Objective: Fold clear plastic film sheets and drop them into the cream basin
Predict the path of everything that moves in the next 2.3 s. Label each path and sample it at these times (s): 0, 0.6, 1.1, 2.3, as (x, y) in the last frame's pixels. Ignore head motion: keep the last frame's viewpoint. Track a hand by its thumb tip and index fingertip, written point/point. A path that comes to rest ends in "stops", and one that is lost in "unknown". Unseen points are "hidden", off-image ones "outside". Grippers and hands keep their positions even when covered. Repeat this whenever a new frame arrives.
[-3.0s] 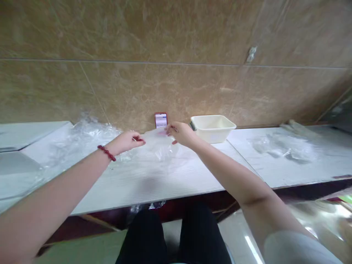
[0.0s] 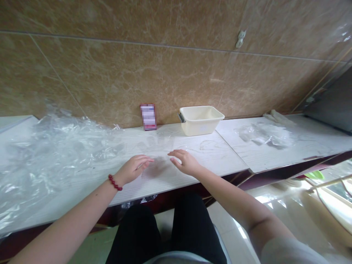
left hand: (150, 168)/(155, 165) (165, 163)/(161, 152) (165, 164)/(161, 153) (156, 148)/(152, 139)
right hand: (171, 165)/(167, 158) (162, 155)/(159, 148) (168, 141)/(169, 134) (165, 154)/(173, 144)

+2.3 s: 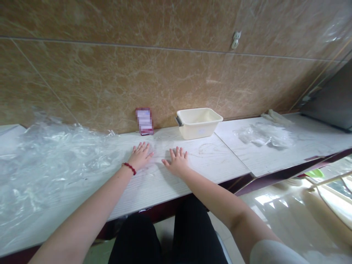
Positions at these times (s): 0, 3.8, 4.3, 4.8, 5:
right hand: (163, 160)/(171, 149) (185, 150)/(184, 150) (179, 157)/(180, 147) (178, 158)/(176, 149) (176, 158)/(174, 152)

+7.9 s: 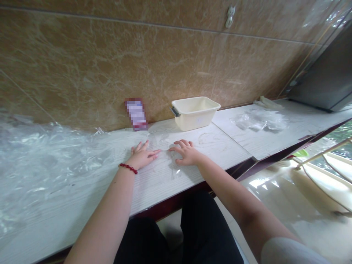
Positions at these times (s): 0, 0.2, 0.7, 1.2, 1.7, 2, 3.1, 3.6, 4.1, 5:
clear plastic film sheet: (157, 162) (157, 162) (157, 162) (157, 162) (148, 160) stops
left hand: (157, 155)/(158, 150) (156, 156)/(156, 150) (155, 156)/(154, 150) (126, 150)/(124, 148) (130, 149)/(130, 150) (134, 145)/(134, 144) (141, 153)/(137, 152) (137, 154)/(135, 154) (140, 157)/(139, 151) (140, 160)/(138, 152)
right hand: (176, 162)/(170, 150) (177, 162)/(170, 150) (176, 163)/(171, 150) (176, 143)/(174, 138) (151, 136)/(147, 135) (146, 143)/(144, 140) (151, 143)/(147, 144) (153, 143)/(149, 145) (154, 143)/(150, 145) (152, 147)/(151, 144)

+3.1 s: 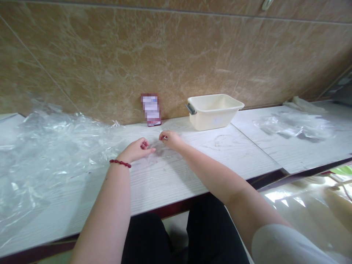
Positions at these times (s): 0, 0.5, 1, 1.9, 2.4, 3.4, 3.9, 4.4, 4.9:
clear plastic film sheet: (161, 156) (161, 157) (161, 156) (160, 157) (160, 157) (160, 157) (160, 157) (161, 159) (166, 177)
left hand: (153, 150)/(149, 147) (149, 150)/(147, 149) (151, 153)/(151, 147) (151, 157)/(150, 147) (150, 158)/(149, 148) (142, 140)/(142, 138) (140, 137)/(141, 133) (148, 199)/(148, 178) (149, 213)/(151, 209)
right hand: (164, 140)/(159, 140) (166, 140)/(161, 142) (166, 140)/(162, 141) (164, 145)/(164, 141) (166, 144)/(165, 141) (178, 123)/(174, 122) (172, 191)/(170, 184) (172, 185)/(172, 183) (203, 224)/(190, 183)

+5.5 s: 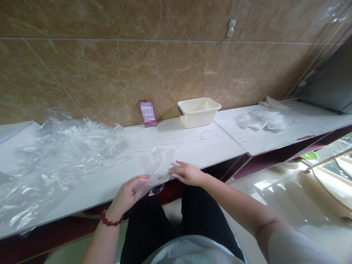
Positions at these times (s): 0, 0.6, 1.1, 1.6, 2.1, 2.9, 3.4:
clear plastic film sheet: (158, 168) (158, 158) (158, 157) (154, 158) stops
left hand: (146, 185)/(149, 182) (150, 156)/(148, 158) (150, 153)/(148, 155) (141, 160)/(135, 158) (143, 167)/(137, 161) (148, 168)/(138, 157) (146, 159)/(144, 154)
right hand: (175, 176)/(170, 175) (172, 155)/(173, 155) (170, 152)/(170, 151) (169, 153)/(170, 145) (165, 154)/(168, 146) (167, 156)/(169, 146) (163, 151)/(164, 146)

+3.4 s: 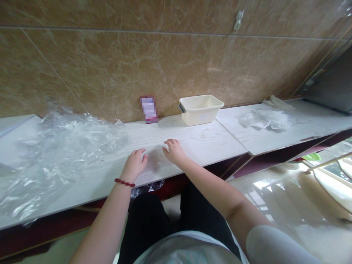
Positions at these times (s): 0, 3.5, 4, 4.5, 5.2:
clear plastic film sheet: (155, 157) (155, 157) (157, 157) (157, 156) (164, 139)
right hand: (163, 148)/(164, 143) (174, 165)/(170, 163) (172, 163)/(170, 164) (169, 157)/(167, 157) (181, 122)/(169, 132)

